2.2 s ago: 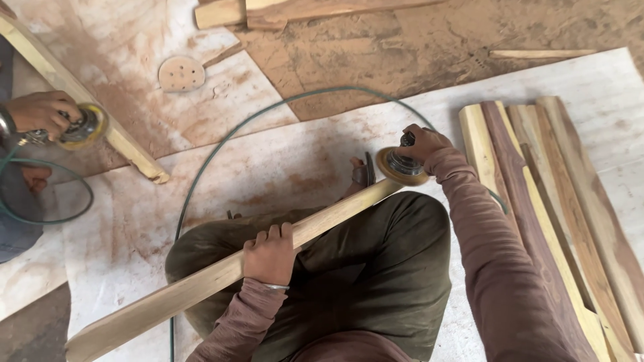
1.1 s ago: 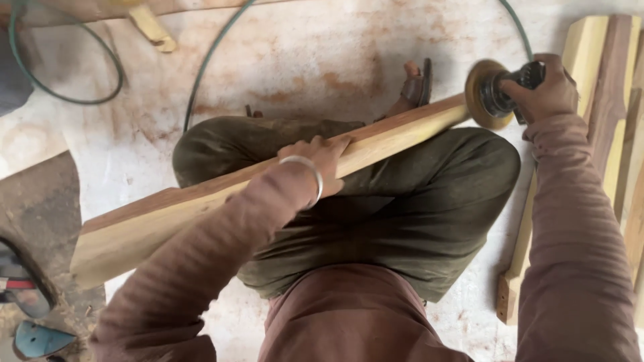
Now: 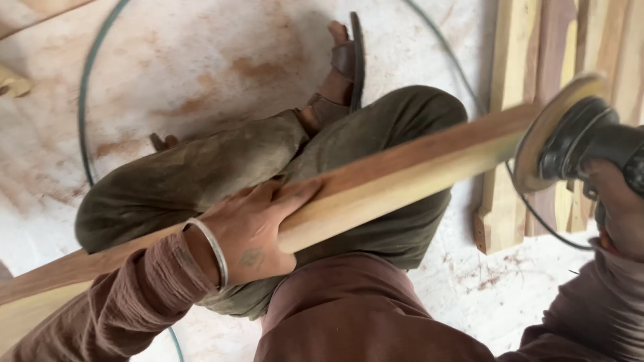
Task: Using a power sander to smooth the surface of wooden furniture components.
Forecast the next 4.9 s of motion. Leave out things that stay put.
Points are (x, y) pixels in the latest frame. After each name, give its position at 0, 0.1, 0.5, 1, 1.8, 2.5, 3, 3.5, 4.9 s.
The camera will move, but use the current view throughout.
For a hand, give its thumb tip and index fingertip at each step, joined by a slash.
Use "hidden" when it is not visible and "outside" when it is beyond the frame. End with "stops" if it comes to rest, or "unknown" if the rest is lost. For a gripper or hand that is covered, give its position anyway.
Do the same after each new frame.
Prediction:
long two-tone wooden furniture leg: (272, 226) (270, 227) (275, 224) (264, 225) (274, 228) (278, 235) (288, 229) (277, 227) (298, 225)
black orbital sander with yellow pad: (579, 143) (568, 159) (530, 187) (522, 178) (428, 214) (471, 200) (420, 213) (540, 179) (529, 190)
left hand: (285, 258)/(312, 178) (283, 263)/(313, 190) (282, 257)/(313, 188) (286, 257)/(322, 182) (288, 258)/(324, 194) (289, 260)/(325, 187) (289, 231)/(297, 188) (295, 220)/(305, 183) (297, 234)/(306, 187)
right hand: (585, 168)/(602, 154) (579, 183)/(594, 173) (527, 202)/(582, 192) (527, 194)/(542, 144) (431, 253)/(444, 206) (464, 228)/(501, 193) (408, 248)/(441, 222) (539, 203)/(587, 184) (514, 206)/(575, 198)

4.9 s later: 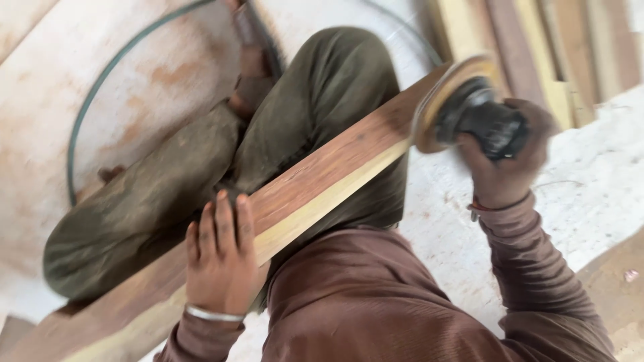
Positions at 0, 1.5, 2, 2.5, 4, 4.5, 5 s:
long two-tone wooden furniture leg: (247, 231) hidden hidden (202, 229) hidden hidden (225, 220)
black orbital sander with yellow pad: (471, 116) (436, 99) (442, 135) (433, 107) hidden hidden (22, 359)
right hand: (463, 136)/(516, 108) (427, 122)/(481, 87) (432, 154)/(488, 130) (427, 120)/(458, 69) unknown

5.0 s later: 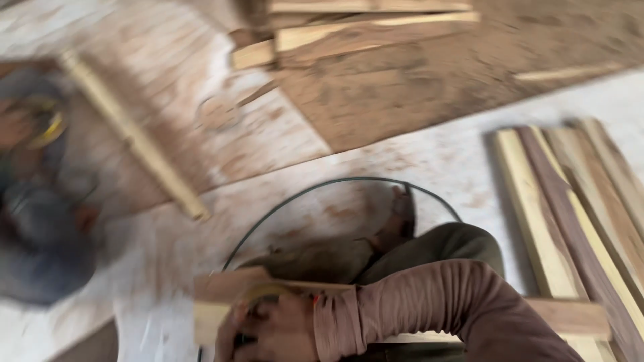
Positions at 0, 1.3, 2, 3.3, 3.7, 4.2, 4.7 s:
long two-tone wooden furniture leg: (382, 317) (346, 305) (254, 290) (254, 290) (254, 290) (254, 290) (262, 287)
black orbital sander with yellow pad: (257, 317) (205, 281) (261, 299) (356, 285) (303, 272) (251, 267) (225, 255)
left hand: (225, 346)/(234, 309) (261, 333)/(270, 315) (257, 301)/(252, 281) (354, 278)/(358, 266) (303, 259)/(303, 246) (150, 293)/(161, 278) (178, 294)/(201, 273)
right hand: (262, 358)/(246, 347) (229, 254)/(220, 235) (287, 320)/(259, 294) (399, 316)/(386, 266) (321, 284)/(318, 252) (258, 268)/(252, 238) (224, 248)/(222, 224)

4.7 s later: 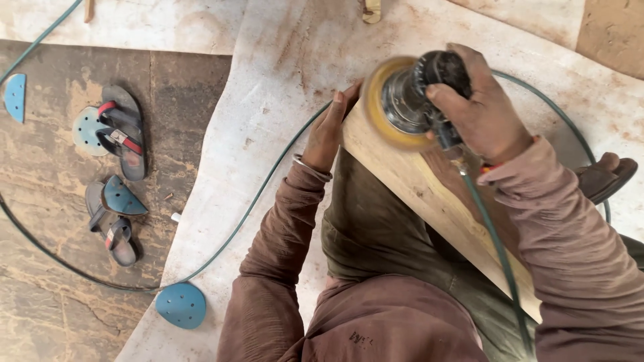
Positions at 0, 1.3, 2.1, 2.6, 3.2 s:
long two-tone wooden furniture leg: (463, 206) (485, 222) stops
black orbital sander with yellow pad: (418, 98) (444, 213) (388, 176) (350, 147) (417, 198)
left hand: (337, 93)/(362, 82) (370, 183)/(369, 146) (350, 182)/(380, 160) (302, 149)/(330, 126) (381, 206)/(409, 188)
right hand: (433, 93)/(447, 50) (436, 263)/(473, 200) (372, 214)/(394, 148) (328, 191)/(356, 124) (401, 248)/(431, 186)

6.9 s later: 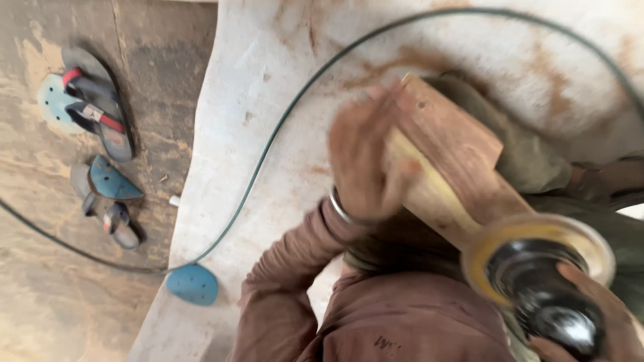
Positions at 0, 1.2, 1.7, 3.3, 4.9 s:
long two-tone wooden furniture leg: (498, 216) (470, 236) (475, 238) (507, 264) (519, 252)
black orbital sander with yellow pad: (543, 287) (472, 165) (501, 216) (520, 322) (549, 297)
left hand: (410, 155)/(402, 93) (338, 118)/(374, 109) (340, 118)/(374, 111) (473, 268)/(507, 212) (541, 172)/(527, 145)
right hand: (559, 325)/(601, 263) (462, 217)/(502, 140) (493, 269)/(533, 204) (503, 361)/(555, 348) (542, 328)/(536, 320)

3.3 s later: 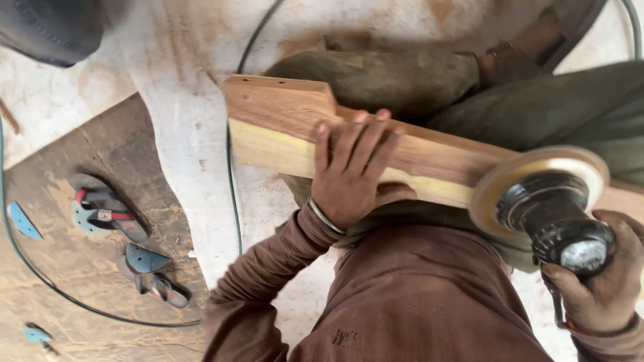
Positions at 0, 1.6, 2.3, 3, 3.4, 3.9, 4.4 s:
long two-tone wooden furniture leg: (443, 171) (479, 144) (490, 148) (509, 149) (502, 141) (494, 138) (501, 140)
black orbital sander with yellow pad: (548, 213) (613, 158) (419, 158) (506, 166) outside outside outside
left hand: (419, 193)/(397, 125) (407, 64)/(390, 46) (355, 51)/(349, 49) (380, 56)/(372, 43) (388, 54)/(379, 36) stops
right hand: (547, 266)/(609, 221) (623, 199)/(616, 193) (385, 188)/(386, 168) (468, 195)/(487, 177) (612, 204)/outside unknown

